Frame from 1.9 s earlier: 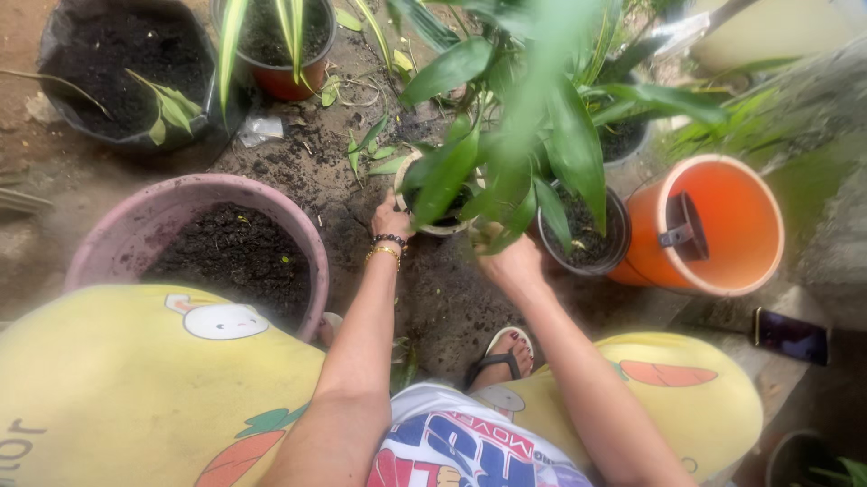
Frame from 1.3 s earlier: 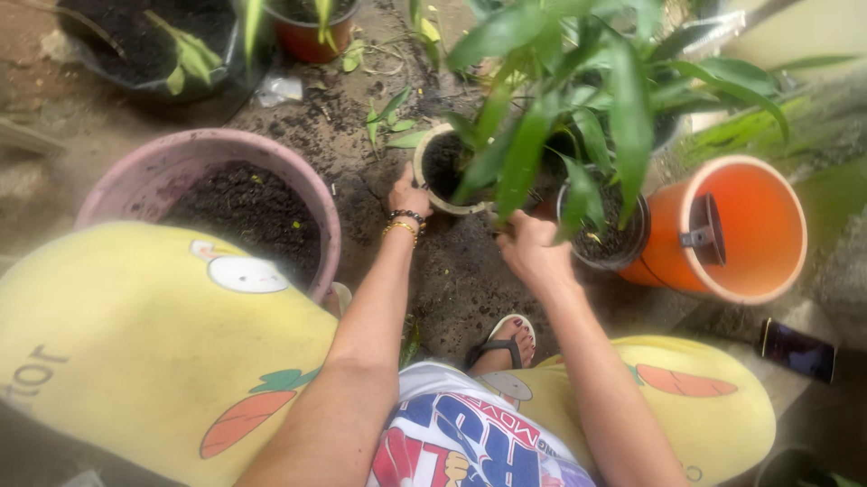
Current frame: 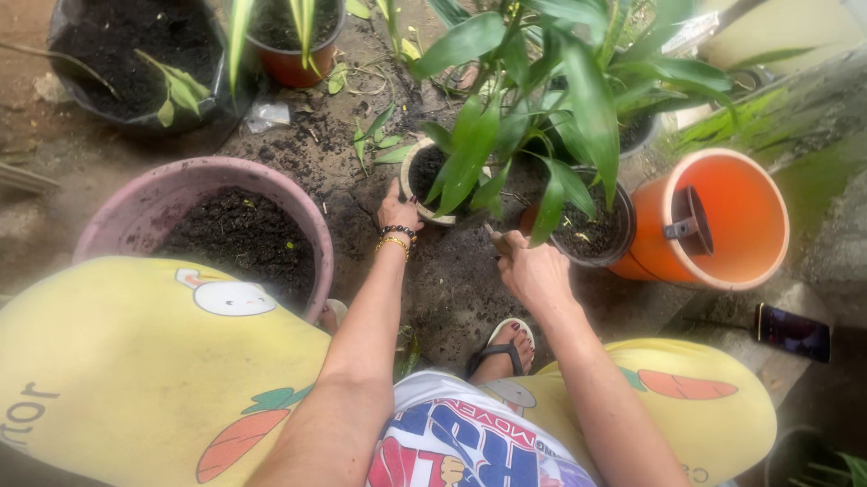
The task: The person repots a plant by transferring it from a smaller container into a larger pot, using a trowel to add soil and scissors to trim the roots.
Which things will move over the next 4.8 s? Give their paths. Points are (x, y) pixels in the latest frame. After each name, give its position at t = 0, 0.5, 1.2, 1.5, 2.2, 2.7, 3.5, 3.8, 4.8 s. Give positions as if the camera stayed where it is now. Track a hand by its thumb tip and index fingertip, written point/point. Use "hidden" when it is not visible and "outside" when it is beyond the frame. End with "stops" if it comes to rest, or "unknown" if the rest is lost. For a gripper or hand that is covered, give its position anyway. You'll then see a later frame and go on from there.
leafy green plant with long stems: (522, 95) (471, 105) (466, 89) (461, 87) (438, 91) (439, 79) (447, 86) (452, 81) (391, 61)
cream plastic pot: (443, 181) (436, 182) (435, 186) (435, 186) (435, 186) (435, 186) (435, 186) (435, 186) (425, 188)
wooden-handled trowel: (493, 237) (498, 231) (504, 222) (507, 218) (528, 216) (544, 206) (538, 215) (547, 216) (529, 194)
left hand: (414, 200)/(396, 178) (408, 209)/(393, 192) (464, 182)/(435, 154) (456, 167)/(443, 153) (456, 170)/(438, 164) (476, 170)/(445, 154) (462, 157)/(459, 154) (478, 165)/(461, 143) (431, 146)/(420, 130)
right hand: (506, 258)/(504, 238) (504, 234)/(514, 230) (503, 252)/(512, 244) (514, 239)/(520, 237) (531, 236)/(538, 237) (548, 226)/(552, 221) (542, 233)/(545, 234) (550, 232)/(553, 230) (526, 235)/(529, 245)

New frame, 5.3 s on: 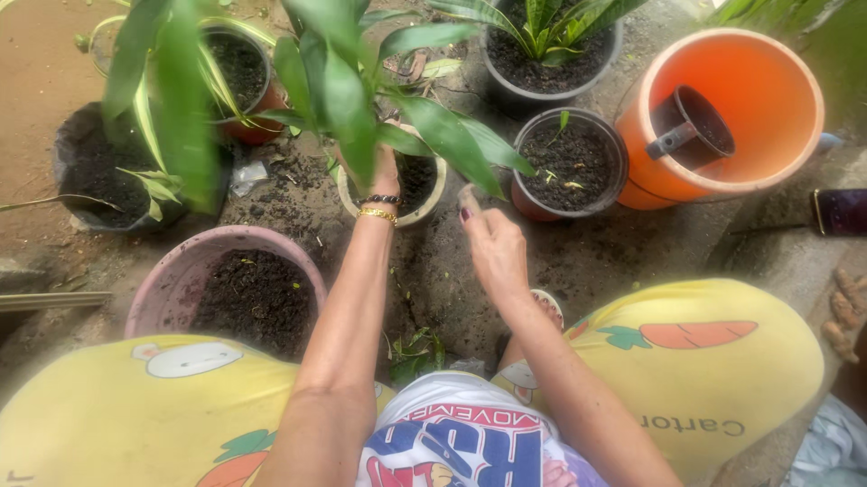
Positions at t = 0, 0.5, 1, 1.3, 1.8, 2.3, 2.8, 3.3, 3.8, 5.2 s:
leafy green plant with long stems: (332, 88) (340, 81) (295, 76) (256, 78) (219, 76) (171, 89) (277, 88) (313, 107) (336, 111) (80, 168)
cream plastic pot: (393, 176) (398, 186) (390, 180) (381, 177) (357, 158) (342, 169) (359, 183) (363, 194) (381, 196) (227, 214)
wooden-handled trowel: (465, 192) (474, 198) (494, 184) (484, 186) (438, 209) (459, 161) (436, 158) (435, 188) (445, 206) (328, 231)
small gray scalloped pot: hidden (429, 218) (429, 218) (429, 218) (421, 203) (442, 151) (406, 123) stops
pink basin of soil: (228, 300) (228, 300) (228, 300) (228, 300) (228, 300) (228, 300) (228, 300) (228, 300) (228, 300) (221, 317)
left hand: (376, 132)/(366, 128) (388, 141)/(383, 141) (364, 111)/(349, 108) (332, 106)/(317, 106) (248, 83)/(254, 83) (252, 111)/(242, 116) (337, 131)/(330, 127) (355, 145)/(355, 137) (380, 152)/(374, 147) (126, 141)/(119, 145)
right hand: (473, 214)/(472, 230) (476, 225)/(479, 242) (492, 221)/(485, 240) (485, 226)/(480, 242) (448, 226)/(441, 238) (461, 177)/(456, 181) (449, 176)/(449, 199) (447, 227)/(441, 226) (452, 219)/(457, 245) (330, 260)/(333, 254)

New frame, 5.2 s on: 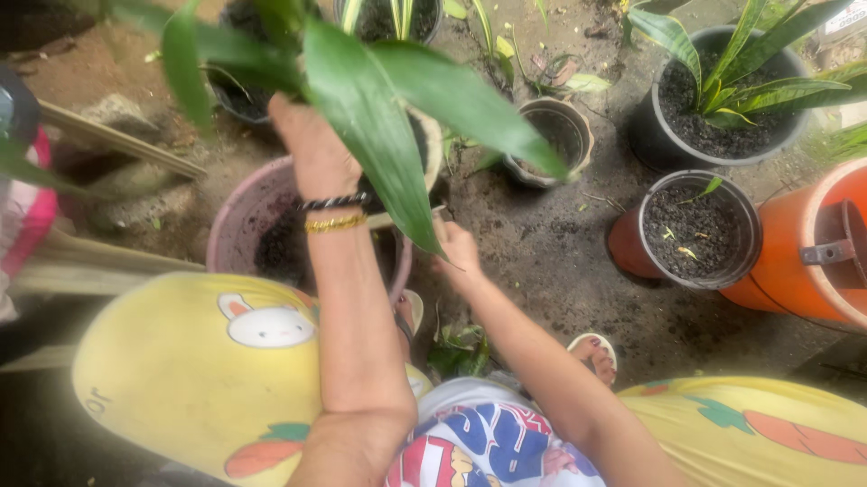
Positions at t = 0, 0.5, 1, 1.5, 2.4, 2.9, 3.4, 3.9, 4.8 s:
leafy green plant with long stems: (298, 68) (272, 55) (299, 56) (336, 61) (442, 80) (428, 77) (420, 70) (426, 70) (430, 70)
cream plastic pot: (390, 165) (364, 160) (383, 163) (426, 151) (469, 173) (460, 173) (445, 167) (452, 174) (470, 184)
wooden-handled trowel: (439, 211) (464, 177) (490, 143) (554, 165) (589, 187) (575, 189) (565, 215) (558, 216) (569, 207)
pink basin of soil: (309, 243) (319, 240) (403, 211) (457, 208) (472, 214) stops
left hand: (351, 61)/(337, 60) (324, 69)/(308, 62) (363, 80)/(342, 75) (392, 80)/(389, 82) (479, 117)/(479, 111) (472, 117)/(465, 108) (453, 115)/(450, 117) (452, 115)/(424, 105) (468, 94)/(463, 85)
right hand: (429, 239)/(432, 234) (417, 197)/(423, 192) (480, 154)/(498, 162) (550, 211)/(566, 210) (567, 254)/(562, 254) (549, 254)/(555, 244) (545, 257)/(555, 251) (543, 262)/(550, 255) (553, 251)/(562, 238)

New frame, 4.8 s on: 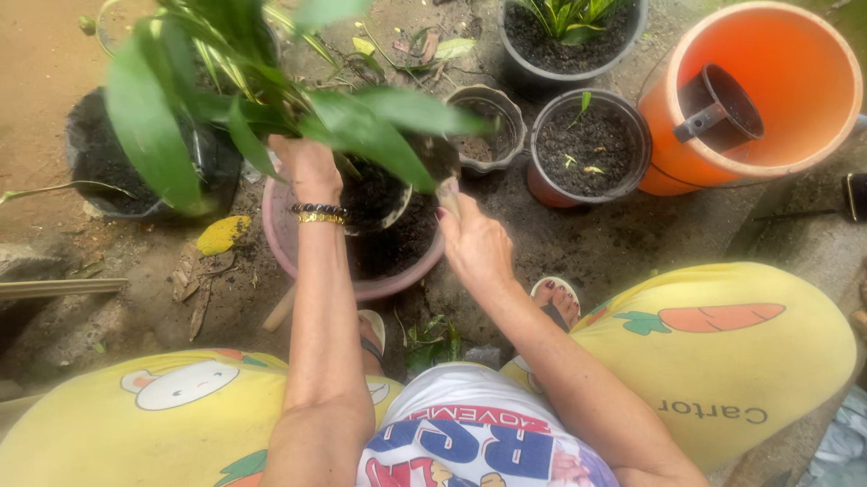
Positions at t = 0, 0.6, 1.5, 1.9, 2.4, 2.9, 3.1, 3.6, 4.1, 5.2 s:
leafy green plant with long stems: (264, 95) (300, 100) (196, 100) (155, 111) (166, 126) (152, 139) (154, 137) (141, 149) (151, 138) (145, 116)
cream plastic pot: (362, 181) (382, 183) (382, 183) (382, 183) (382, 183) (382, 183) (382, 183) (392, 172) (423, 199) (413, 12)
wooden-handled trowel: (436, 162) (447, 188) (441, 182) (444, 177) (455, 210) (494, 216) (450, 272) stops
left hand: (311, 101)/(304, 95) (369, 142)/(353, 130) (229, 86)/(222, 90) (206, 90)/(197, 98) (210, 104)/(201, 118) (180, 97)/(188, 108) (188, 116)/(203, 121) (145, 124)/(151, 124) (158, 124)/(159, 125) (243, 117)/(214, 124)
right hand: (447, 208)/(455, 193) (456, 217)/(458, 217) (449, 223)/(463, 220) (458, 216)/(470, 221) (479, 238)/(496, 239) (504, 250)/(525, 243) (464, 219)/(467, 200) (408, 200)/(417, 204) (476, 188)/(474, 189) outside

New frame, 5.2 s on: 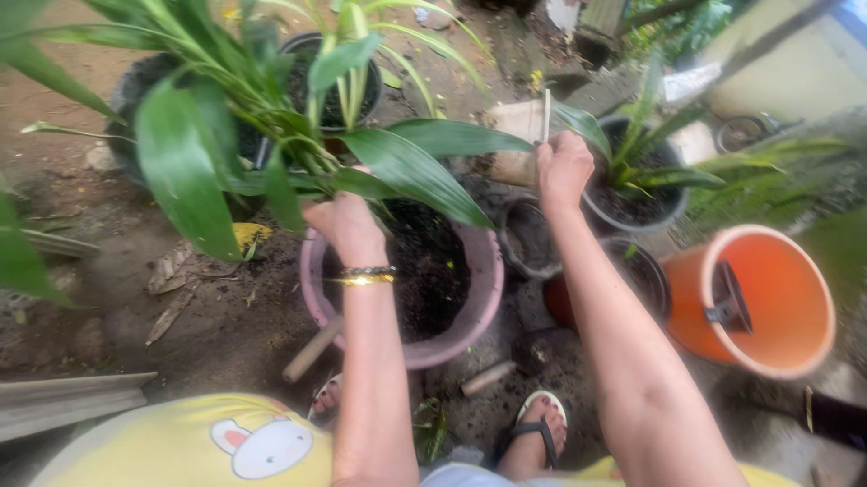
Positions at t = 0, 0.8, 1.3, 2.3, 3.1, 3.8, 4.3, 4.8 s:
leafy green plant with long stems: (271, 129) (297, 141) (260, 178) (283, 137) (282, 163) (309, 160) (322, 146) (328, 167)
cream plastic pot: (519, 141) (482, 182) stops
wooden-handled trowel: (519, 363) (519, 363) (525, 363) (580, 318) (514, 311) (514, 306) (542, 304) (580, 294)
small gray scalloped pot: (530, 238) (533, 232) (553, 256) stops
left hand: (362, 168)/(325, 159) (367, 164)/(353, 160) (331, 174)/(322, 189) (370, 179)/(356, 183) (361, 188)/(345, 192) (364, 187)/(350, 181) (369, 189)/(366, 183) (400, 217)/(394, 203)
right hand: (548, 142)/(552, 139) (498, 221)/(505, 217) (477, 366)/(481, 384) (525, 335)/(514, 345) (480, 321)/(469, 330) (462, 332)/(458, 333) (484, 318)/(469, 322) (508, 320)/(495, 320)

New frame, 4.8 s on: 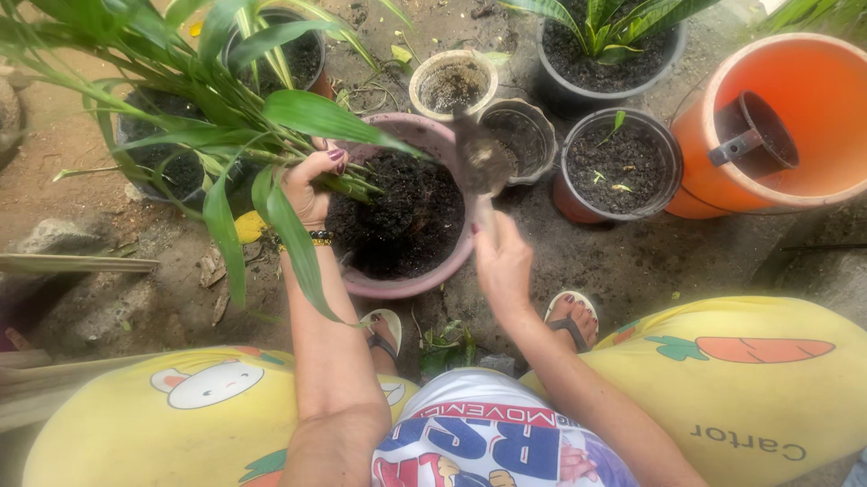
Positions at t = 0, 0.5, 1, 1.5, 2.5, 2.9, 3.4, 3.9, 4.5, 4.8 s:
leafy green plant with long stems: (237, 129) (242, 117) (254, 120) (260, 115) (199, 184) (204, 174) (224, 131) (280, 115) (278, 107) (284, 111)
wooden-handled trowel: (481, 173) (443, 211) (445, 216) (453, 205) (448, 205) (463, 203) (445, 217) (448, 215) (422, 234) (424, 225)
left hand: (332, 154)/(322, 143) (344, 163)/(340, 145) (347, 164)/(332, 144) (328, 134)/(307, 134) (258, 152)/(257, 168) (272, 149)/(261, 161) (324, 147)/(304, 140) (337, 152)/(329, 140) (362, 163)/(347, 135) (375, 170)/(350, 137)
right hand: (473, 225)/(470, 229) (456, 254)/(462, 235) (454, 252)/(457, 237) (450, 253)/(457, 233) (457, 254)/(463, 237) (470, 246)/(474, 235) (456, 254)/(458, 236) (452, 255)/(456, 260) (444, 269)/(449, 264) (445, 264)/(449, 255)

